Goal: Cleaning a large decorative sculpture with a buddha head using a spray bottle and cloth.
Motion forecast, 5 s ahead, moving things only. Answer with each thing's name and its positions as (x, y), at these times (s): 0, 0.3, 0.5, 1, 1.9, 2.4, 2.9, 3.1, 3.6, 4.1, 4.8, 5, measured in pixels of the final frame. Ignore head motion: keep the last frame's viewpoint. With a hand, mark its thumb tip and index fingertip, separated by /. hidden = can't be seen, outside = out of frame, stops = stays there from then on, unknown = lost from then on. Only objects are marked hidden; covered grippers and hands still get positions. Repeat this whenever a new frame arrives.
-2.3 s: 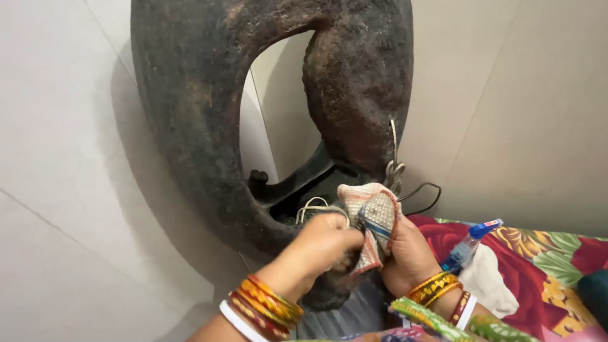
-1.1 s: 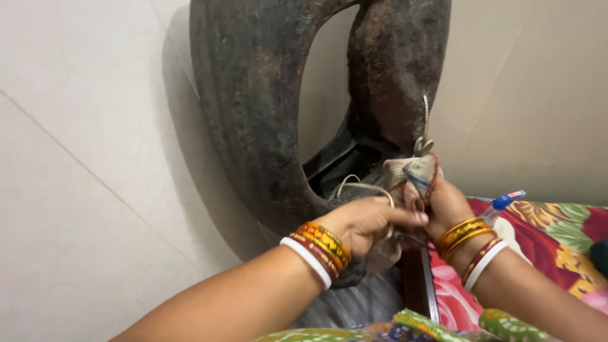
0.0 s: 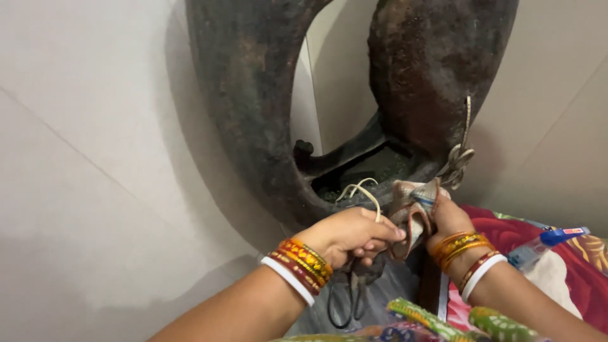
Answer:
beige checked cloth with red edge: (413, 211) (464, 209) (442, 238) (550, 140) (400, 188) (390, 179) (461, 192) (380, 192) (477, 171) (414, 187) (449, 184) (489, 184)
white and black electrical cord: (366, 198) (374, 206) (358, 179) (383, 155) (397, 184) (393, 217) (444, 242) (387, 221) (474, 240) (427, 218) (453, 193) (483, 203)
left hand: (401, 230)/(394, 239) (386, 250)/(387, 255) (387, 209)/(384, 216) (398, 171)/(404, 185) (391, 216)/(384, 228) (407, 269)/(400, 255) (394, 293)/(382, 306) (417, 252)/(413, 268) (421, 312)/outside (434, 223)/(415, 261) (441, 204)/(439, 222) (451, 230)/(445, 252)
right hand: (423, 190)/(411, 189) (481, 186)/(462, 186) (456, 208)/(447, 211) (599, 122)/(575, 112) (412, 175)/(393, 174) (427, 144)/(381, 141) (485, 162)/(464, 151) (406, 167)/(363, 155) (517, 136)/(493, 130) (466, 161)/(421, 164) (480, 160)/(441, 169) (518, 156)/(492, 154)

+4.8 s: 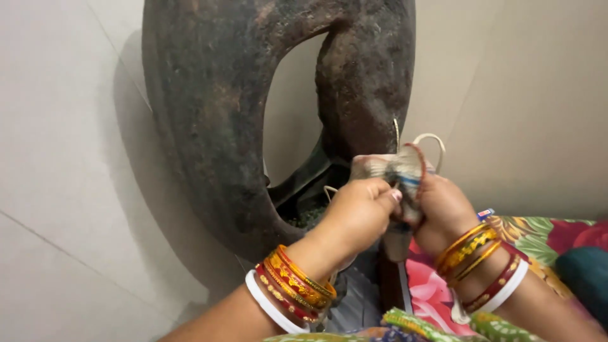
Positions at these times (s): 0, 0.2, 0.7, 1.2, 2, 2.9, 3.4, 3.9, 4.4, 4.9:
beige checked cloth with red edge: (394, 179) (420, 174) (374, 160) (399, 173) (419, 152) (451, 145) (377, 182) (457, 179) (414, 219) (517, 164)
white and black electrical cord: (401, 185) (424, 190) (373, 212) (404, 204) (431, 201) (447, 194) (396, 191) (426, 186) (374, 114) (512, 143)
left hand: (395, 197)/(395, 214) (411, 217)/(410, 237) (387, 163)/(395, 199) (410, 242)/(383, 270) (422, 228)/(424, 251) (413, 273)/(403, 307) (397, 203)/(392, 234) (425, 229)/(416, 261) (436, 138)/(406, 143) (488, 232)/(474, 210)
right hand: (414, 154)/(385, 167) (435, 148)/(417, 149) (398, 138)/(383, 153) (426, 140)/(391, 147) (445, 113)/(405, 117) (488, 114)/(476, 112) (402, 173)/(382, 183) (456, 152)/(437, 155) (410, 201)/(397, 193) (558, 126)/(540, 116)

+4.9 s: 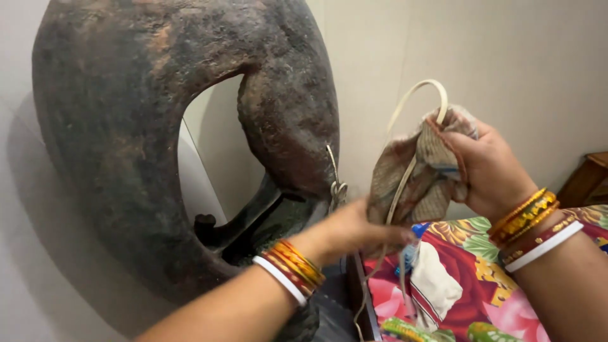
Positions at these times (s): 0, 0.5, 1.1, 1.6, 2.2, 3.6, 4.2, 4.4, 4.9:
beige checked cloth with red edge: (420, 171) (464, 172) (355, 231) (354, 207) (459, 176) (452, 180) (460, 236) (394, 259) (347, 225)
white and black electrical cord: (413, 152) (419, 138) (323, 187) (322, 172) (450, 125) (434, 128) (413, 184) (365, 214) (317, 201)
left hand: (408, 239)/(400, 218) (342, 181)/(340, 185) (330, 144)/(334, 150) (316, 125)/(336, 136) (405, 262)/(414, 263) (364, 230)/(342, 198) (353, 190)/(351, 194) (371, 174)/(376, 180) (315, 158)/(318, 157)
right hand: (443, 132)/(428, 125) (481, 126)/(480, 130) (340, 206)/(338, 173) (376, 132)/(357, 137) (535, 109)/(508, 116) (490, 118)/(471, 121) (433, 195)/(422, 186) (374, 219)/(361, 203) (339, 177)/(328, 171)

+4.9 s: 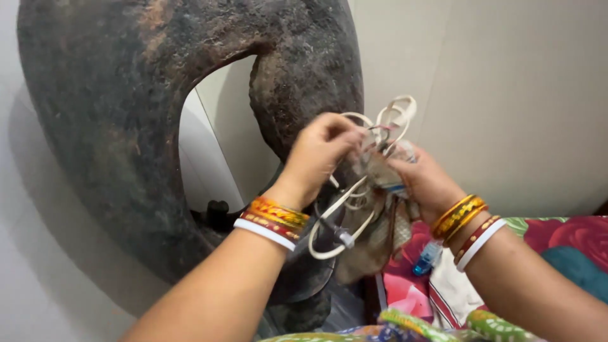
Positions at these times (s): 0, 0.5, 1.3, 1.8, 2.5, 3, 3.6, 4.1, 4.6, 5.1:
beige checked cloth with red edge: (382, 209) (449, 147) (338, 241) (300, 238) (333, 246) (341, 261) (478, 296) (496, 307) (461, 313) (473, 339)
white and black electrical cord: (356, 181) (454, 100) (307, 192) (256, 200) (251, 207) (264, 202) (284, 203) stops
blue spray bottle: (427, 256) (427, 256) (427, 256) (427, 256) (427, 256) (427, 256) (427, 256) (464, 229) (448, 222) (454, 235)
white cloth with red stripe: (454, 290) (454, 290) (454, 290) (454, 290) (454, 290) (454, 290) (454, 290) (454, 290) (450, 257) (465, 275)
left hand: (357, 133)/(360, 133) (352, 252)/(360, 254) (330, 204)/(314, 179) (250, 186)/(262, 193) (267, 194)/(274, 206) (288, 189)/(286, 201) (461, 231)/(461, 236) (477, 216)/(467, 208) (456, 224)/(451, 212) (463, 237)/(456, 232)
right hand: (380, 157)/(368, 149) (506, 79)/(462, 86) (327, 193)/(319, 185) (281, 216)/(278, 188) (331, 212)/(329, 204) (338, 223)/(335, 213) (485, 252)/(480, 255) (480, 267)/(482, 269) (442, 283)/(449, 272) (456, 312)/(461, 316)

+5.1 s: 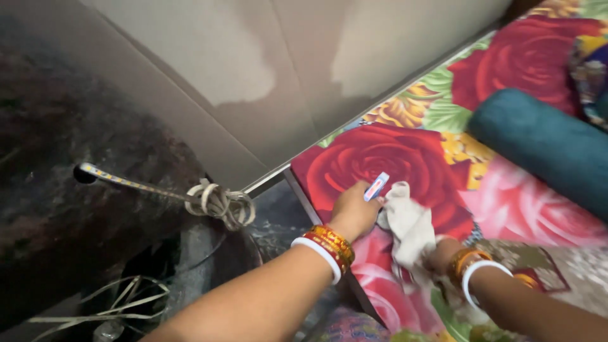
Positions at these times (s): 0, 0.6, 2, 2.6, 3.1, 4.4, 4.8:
large dark buddha sculpture: (81, 199) (81, 199) (81, 199) outside outside outside hidden
beige checked cloth with red edge: (451, 290) outside hidden hidden hidden hidden hidden
blue spray bottle: (372, 192) (429, 273) (349, 324) outside outside outside outside
white cloth with red stripe: (410, 233) outside hidden hidden hidden hidden hidden
left hand: (382, 201)/(372, 191) (459, 305)/(438, 286) outside unknown
right hand: (421, 265)/(429, 261) outside outside unknown

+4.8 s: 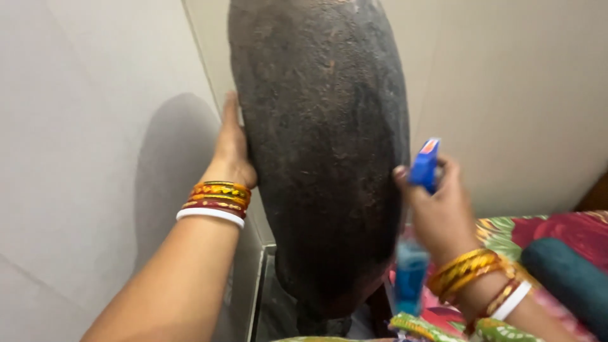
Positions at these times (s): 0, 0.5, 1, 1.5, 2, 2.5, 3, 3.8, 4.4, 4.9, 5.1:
large dark buddha sculpture: (321, 147) (365, 161) (350, 143) (389, 130) (381, 119) (352, 117) (349, 118) (361, 122) (365, 103) (358, 107) (370, 102)
blue spray bottle: (415, 237) (485, 240) (503, 193) (524, 186) (518, 150) (492, 164) (484, 158) (485, 151) (407, 103) (424, 100) (367, 122)
left hand: (237, 97)/(282, 109) (376, 124)/(385, 129) (468, 97)/(436, 92) (359, 117)/(367, 128) (306, 88)/(262, 59) (263, 98)/(232, 85) (262, 111)/(222, 99) (285, 135)/(239, 117) (305, 126)/(264, 107) (284, 127)/(253, 110) (276, 122)/(244, 107)
right hand: (400, 172)/(429, 160) (471, 182)/(498, 164) (502, 133)/(509, 124) (515, 130)/(560, 115) (463, 150)/(561, 110) (451, 147)/(541, 120) (461, 128)/(524, 99) (474, 114)/(504, 96) outside outside (368, 33)/(363, 36)

